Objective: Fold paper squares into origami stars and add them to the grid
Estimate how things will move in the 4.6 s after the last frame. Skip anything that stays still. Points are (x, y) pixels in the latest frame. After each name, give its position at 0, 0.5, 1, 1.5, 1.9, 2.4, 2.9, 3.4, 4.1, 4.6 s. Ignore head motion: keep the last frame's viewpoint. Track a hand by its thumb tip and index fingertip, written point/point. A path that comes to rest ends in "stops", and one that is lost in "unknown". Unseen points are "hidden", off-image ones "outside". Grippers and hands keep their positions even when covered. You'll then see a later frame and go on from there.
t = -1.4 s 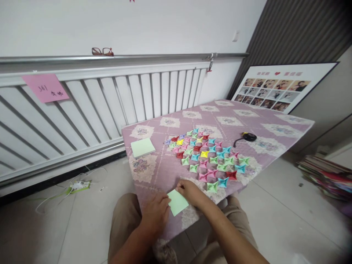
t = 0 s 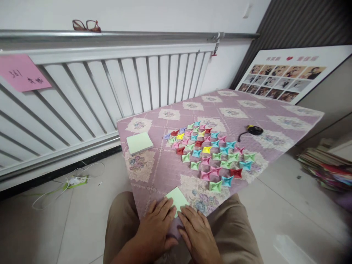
right hand: (183, 227)/(176, 213) (189, 216)/(185, 202) (177, 207)/(175, 193) (177, 198)/(177, 184) (178, 196)/(176, 185) (178, 195)/(177, 186) (179, 194)/(178, 188) (179, 194)/(178, 188) (178, 196)/(178, 194) (178, 198)/(178, 198)

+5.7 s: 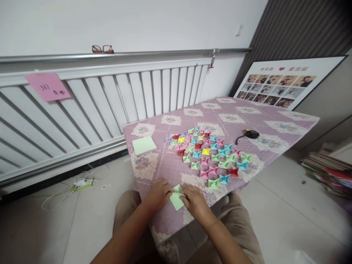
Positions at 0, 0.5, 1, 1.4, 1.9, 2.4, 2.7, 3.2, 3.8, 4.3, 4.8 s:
left hand: (171, 192)/(172, 194) (171, 194)/(173, 196) (170, 195)/(172, 198) (170, 195)/(172, 198) (169, 195)/(173, 198) (169, 195)/(172, 199) (170, 198)/(170, 201) (171, 201)/(177, 197) (172, 202)/(174, 198) (164, 200)/(168, 193) (163, 199)/(168, 193)
right hand: (182, 195)/(182, 197) (185, 197)/(186, 201) (184, 198)/(187, 204) (184, 200)/(187, 204) (184, 200)/(185, 203) (186, 202)/(184, 202) (187, 203)/(184, 202) (190, 206)/(185, 202) (183, 207)/(175, 199) (178, 210)/(178, 199) (190, 209)/(188, 200)

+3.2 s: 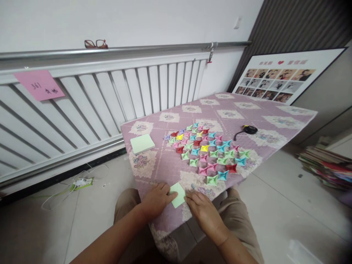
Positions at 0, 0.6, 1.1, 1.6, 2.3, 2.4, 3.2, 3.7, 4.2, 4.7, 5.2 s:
left hand: (170, 199)/(176, 194) (170, 199)/(173, 195) (163, 198)/(167, 190) (162, 197)/(167, 190) (174, 204)/(178, 197) (175, 205)/(179, 198) (176, 205)/(180, 198) (175, 206)/(180, 198) (171, 205)/(177, 197) stops
right hand: (189, 202)/(183, 199) (182, 205)/(174, 196) (177, 207)/(177, 196) (189, 206)/(187, 197) (183, 207)/(176, 200) (184, 204)/(177, 199) (182, 188)/(181, 187) (184, 193)/(183, 195) (183, 194)/(184, 199) (183, 196)/(184, 200) (183, 200)/(182, 199)

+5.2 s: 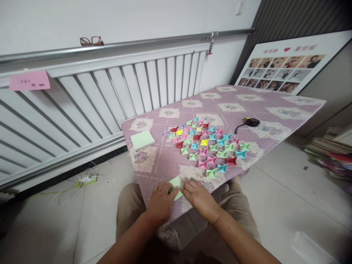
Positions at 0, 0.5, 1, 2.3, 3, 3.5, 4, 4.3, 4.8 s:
left hand: (172, 199)/(179, 189) (174, 199)/(179, 191) (172, 203)/(178, 194) (169, 207)/(176, 195) (171, 189)/(169, 180) (172, 190)/(169, 182) (171, 189)/(173, 186) (170, 185)/(172, 185) (170, 182)/(172, 183)
right hand: (182, 192)/(182, 192) (189, 194)/(184, 192) (183, 201)/(178, 192) (182, 189)/(185, 192) (182, 189)/(185, 185) (183, 190)/(186, 185) (182, 190)/(184, 184) (181, 187)/(181, 186) (183, 183)/(180, 184)

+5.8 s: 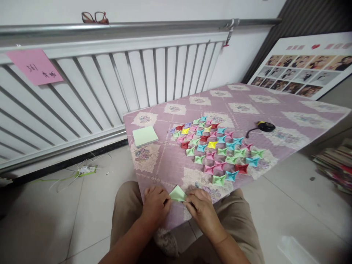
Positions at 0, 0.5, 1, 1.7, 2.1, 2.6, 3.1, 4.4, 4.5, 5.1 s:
left hand: (169, 199)/(169, 202) (170, 195)/(168, 199) (170, 194)/(168, 198) (169, 194)/(168, 198) (169, 194)/(168, 195) (173, 196)/(177, 197) (174, 195)/(177, 198) (164, 209)/(169, 200) (163, 208)/(168, 199) (175, 210)/(180, 198)
right hand: (185, 201)/(186, 203) (186, 197)/(188, 202) (186, 195)/(190, 202) (185, 195)/(190, 201) (186, 195)/(191, 201) (188, 195)/(190, 197) (181, 204)/(176, 198) (178, 208)/(175, 198) (178, 208)/(175, 198) (182, 209)/(179, 199)

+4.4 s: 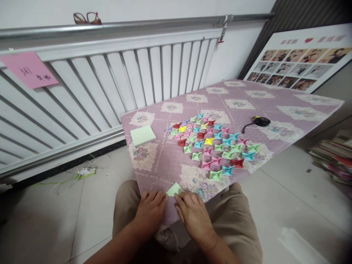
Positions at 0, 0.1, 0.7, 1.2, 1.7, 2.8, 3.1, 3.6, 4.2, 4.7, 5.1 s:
light green paper square: (175, 191) (175, 190) (176, 190) (177, 191) (175, 191) (174, 191) (173, 191) (174, 189) (177, 189) (179, 192) (185, 201)
left hand: (163, 206)/(168, 196) (162, 204)/(166, 196) (173, 206)/(178, 194) (175, 208)/(179, 195) (176, 210)/(179, 196) (166, 204)/(170, 197) (165, 198)/(168, 195) (168, 193)/(170, 191) (174, 202)/(181, 195) (180, 203)/(178, 200) (179, 204)/(177, 206)
right hand: (177, 204)/(174, 194) (177, 204)/(174, 194) (181, 204)/(177, 196) (189, 195)/(189, 188) (179, 181)/(182, 168) (179, 197)/(174, 192) (180, 196)/(175, 193) (178, 192)/(175, 195) (183, 193)/(183, 200) (185, 199)/(185, 207) (190, 199)/(191, 206)

